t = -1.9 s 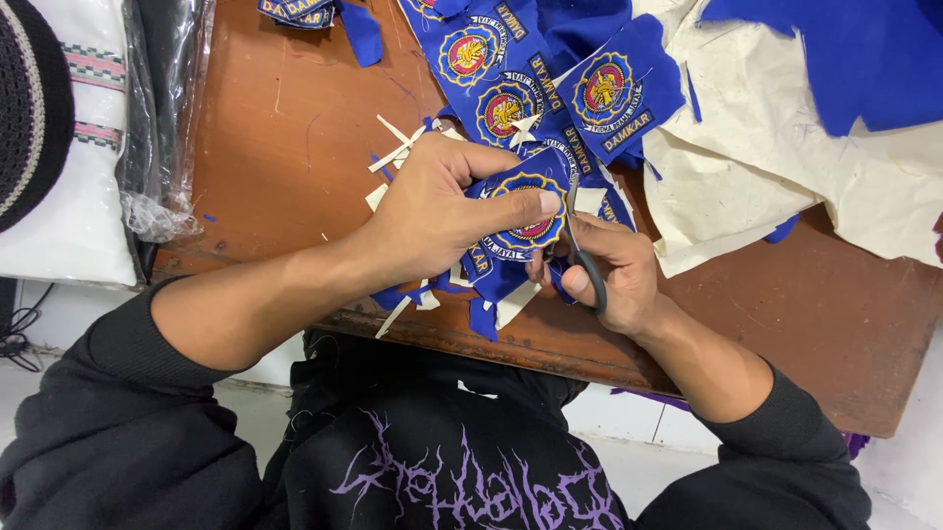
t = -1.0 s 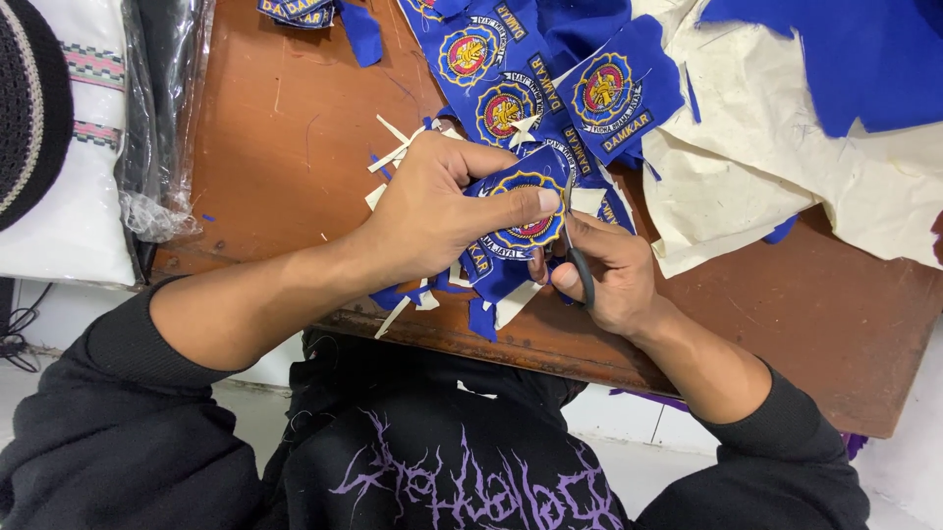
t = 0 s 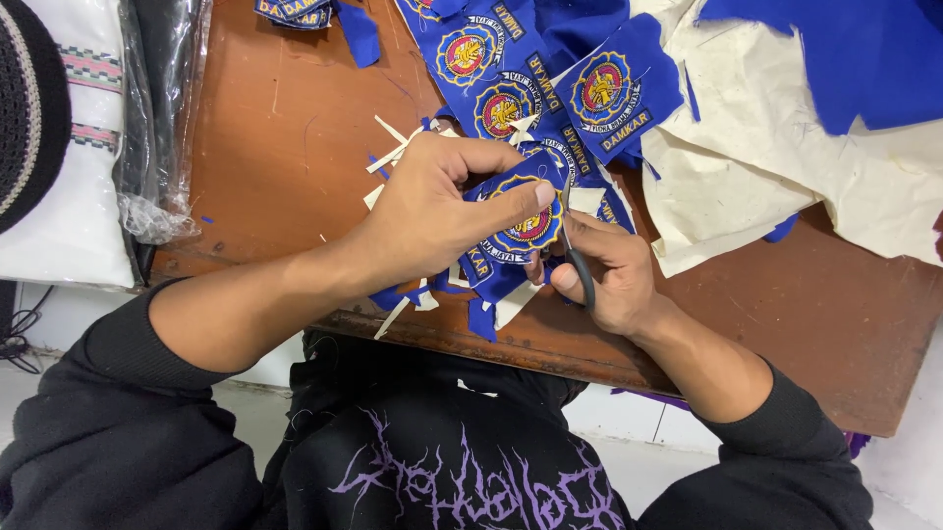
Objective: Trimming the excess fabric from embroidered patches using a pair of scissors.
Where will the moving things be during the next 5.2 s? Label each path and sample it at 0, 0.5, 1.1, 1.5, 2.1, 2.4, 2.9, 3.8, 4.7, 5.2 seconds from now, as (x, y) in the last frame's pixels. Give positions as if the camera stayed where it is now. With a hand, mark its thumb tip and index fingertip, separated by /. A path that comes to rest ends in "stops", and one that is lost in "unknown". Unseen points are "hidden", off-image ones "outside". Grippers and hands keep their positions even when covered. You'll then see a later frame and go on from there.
blue embroidered DAMKAR patch: (513, 218) (513, 220) (514, 225) (518, 228) (518, 233) (517, 232) (521, 234) stops
left hand: (549, 186)/(495, 215) (551, 185)/(493, 221) (549, 195)/(522, 218) (551, 198)/(511, 224) (552, 206)/(533, 227) (553, 204)/(530, 227) (555, 201)/(520, 226) (553, 198)/(482, 229) stops

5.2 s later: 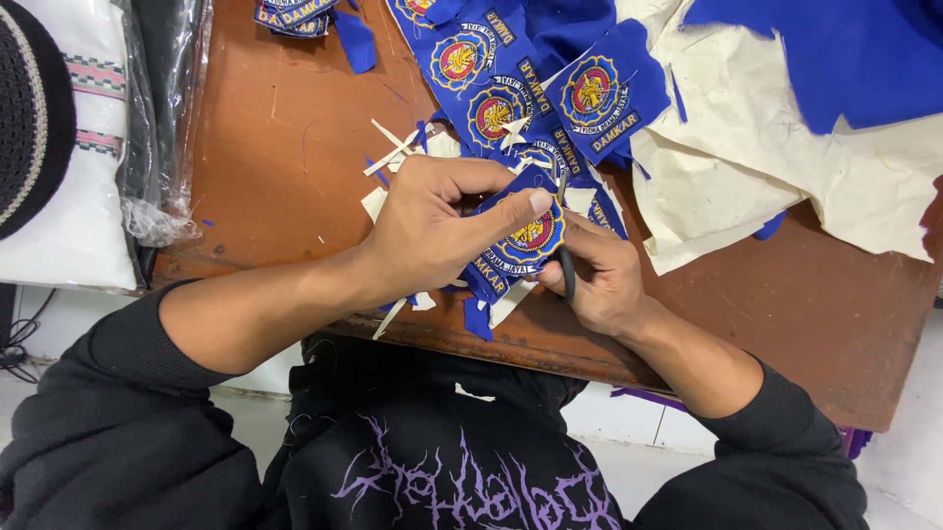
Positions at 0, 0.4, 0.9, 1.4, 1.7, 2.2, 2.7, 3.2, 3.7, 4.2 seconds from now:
black-handled scissors: (563, 237) (559, 235) (559, 234) (566, 242) (565, 238) (561, 232) (563, 244) (564, 235) (565, 212) (590, 184)
left hand: (544, 193)/(470, 227) (541, 192)/(497, 228) (539, 190)/(528, 203) (542, 198)/(534, 213) (541, 198)/(528, 214) (539, 194)/(531, 207) (537, 191)/(522, 209) (540, 200)/(524, 217) (542, 199)/(527, 213) (546, 222)/(547, 214)
right hand: (544, 271)/(525, 254) (543, 270)/(523, 225) (540, 269)/(522, 229) (560, 274)/(528, 230) (552, 273)/(528, 227) (541, 267)/(527, 224) (560, 278)/(525, 240) (550, 272)/(526, 219) (544, 241)/(546, 187) (548, 212)/(570, 141)

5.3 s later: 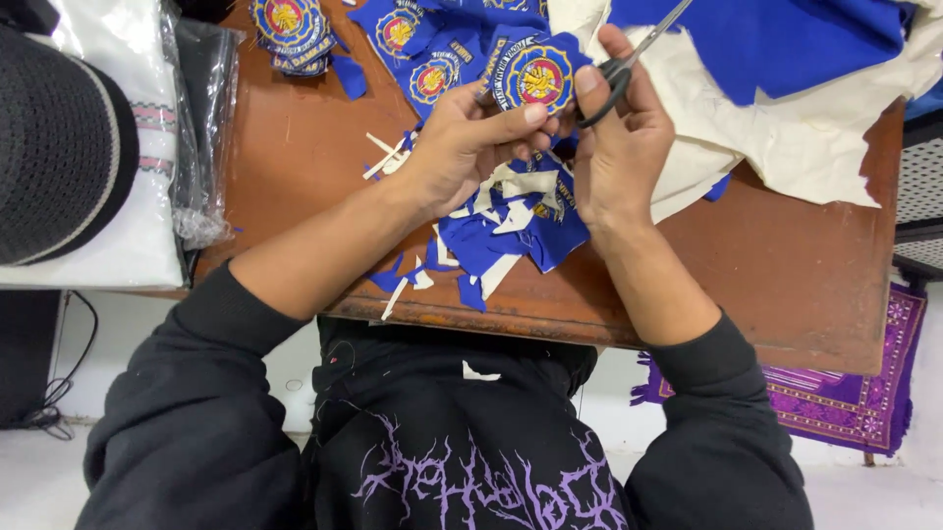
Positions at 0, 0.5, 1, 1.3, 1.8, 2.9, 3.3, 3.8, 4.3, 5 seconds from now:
blue embroidered DAMKAR patch: (533, 77) (515, 112) (518, 129) (514, 124) (512, 126) (516, 132) (516, 129) (523, 123) (514, 130) (515, 134)
black-handled scissors: (629, 62) (633, 119) (605, 121) (626, 119) (591, 143) (591, 124) (601, 124) (621, 120) stops
left hand: (538, 112)/(540, 106) (526, 141)/(520, 161) (528, 152)/(517, 183) (524, 151)/(520, 171) (557, 172)/(517, 125) (542, 156)/(535, 175) (544, 148)/(532, 182) (523, 144)/(533, 149) (543, 169)/(530, 182) (541, 178)/(531, 195)
right hand: (585, 75)/(602, 36) (587, 132)/(602, 87) (564, 141)/(592, 88) (580, 133)/(601, 89) (547, 155)/(585, 113) (547, 151)/(566, 110) (555, 152)/(571, 117) (568, 148)/(589, 114) (564, 150)/(590, 114) (571, 157)/(583, 123)

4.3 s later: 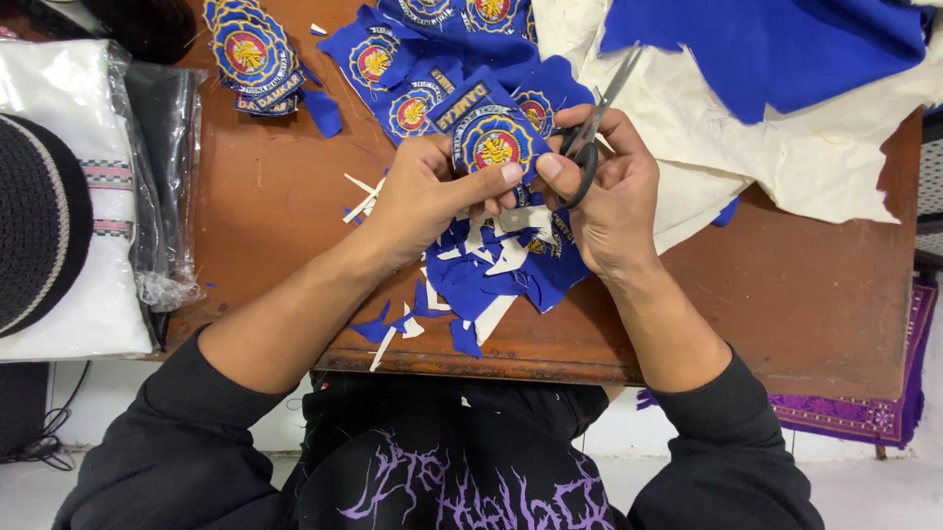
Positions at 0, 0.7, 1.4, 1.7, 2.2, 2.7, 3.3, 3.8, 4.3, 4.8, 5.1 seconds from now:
blue embroidered DAMKAR patch: (492, 137) (493, 141) (511, 129) (521, 118) (494, 132) (487, 140) (492, 146) (496, 142) (425, 100) (439, 125) (443, 127)
black-handled scissors: (592, 127) (593, 126) (597, 127) (601, 125) (584, 134) (576, 139) (565, 153) (583, 136) (521, 174) (507, 197) (510, 196)
left hand: (522, 173)/(511, 187) (521, 182)/(512, 200) (523, 198)/(520, 176) (512, 177)/(511, 192) (516, 176)/(511, 194) (509, 167)/(508, 195) (503, 167)/(500, 177) (517, 169)/(511, 185) (458, 123)/(454, 159) (473, 145)/(472, 180) (472, 149)/(476, 176)
right hand: (542, 154)/(566, 119) (549, 160)/(559, 127) (550, 158)/(565, 122) (558, 150)/(573, 117) (539, 160)/(557, 125) (530, 167)/(554, 130) (525, 167)/(554, 136) (537, 166)/(551, 132) (511, 204)/(505, 158) (502, 229)/(496, 181) (510, 232)/(493, 185)

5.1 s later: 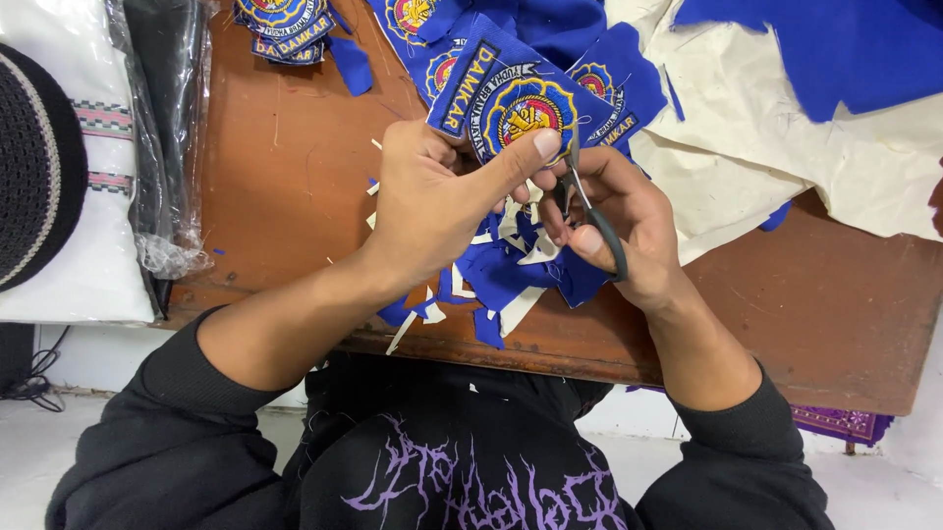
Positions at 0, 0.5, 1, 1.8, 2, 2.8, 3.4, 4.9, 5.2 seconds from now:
blue embroidered DAMKAR patch: (516, 106) (515, 108) (511, 106) (507, 106) (507, 118) (516, 141) (513, 141) (514, 159) (516, 158)
left hand: (550, 137)/(544, 167) (550, 141)/(543, 169) (552, 136)/(545, 173) (544, 131)/(538, 174) (543, 136)/(534, 160) (559, 159)/(549, 180) (558, 159)/(540, 192) (562, 164)/(537, 207) (562, 164)/(539, 206)
right hand: (576, 235)/(552, 175) (578, 237)/(548, 179) (574, 237)/(547, 181) (562, 235)/(543, 188) (560, 235)/(543, 191) (564, 242)/(547, 194) (558, 244)/(544, 193) (545, 233)/(543, 195) (544, 233)/(543, 195)

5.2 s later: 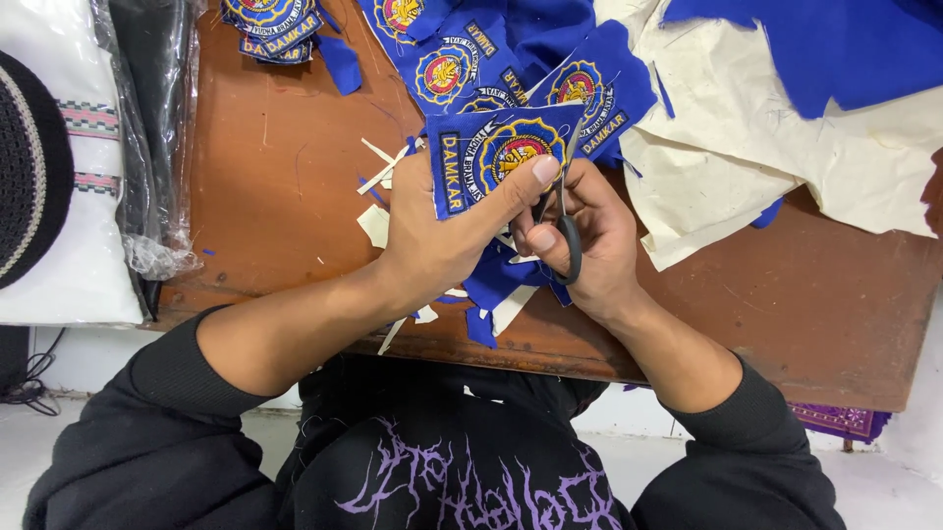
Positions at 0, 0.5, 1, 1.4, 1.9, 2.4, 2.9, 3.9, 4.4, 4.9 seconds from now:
left hand: (547, 160)/(525, 203) (546, 158)/(525, 196) (550, 164)/(522, 230) (548, 167)/(520, 225) (548, 168)/(520, 225) (552, 167)/(522, 231) (550, 167)/(523, 226) (546, 164)/(527, 192) (536, 157)/(527, 171) (536, 155)/(518, 188)
right hand: (533, 231)/(532, 193) (532, 233)/(531, 197) (546, 240)/(527, 194) (541, 238)/(528, 182) (539, 241)/(532, 193) (538, 241)/(537, 200) (536, 241)/(537, 201) (543, 243)/(539, 205) (545, 243)/(534, 205) (541, 245)/(527, 212)

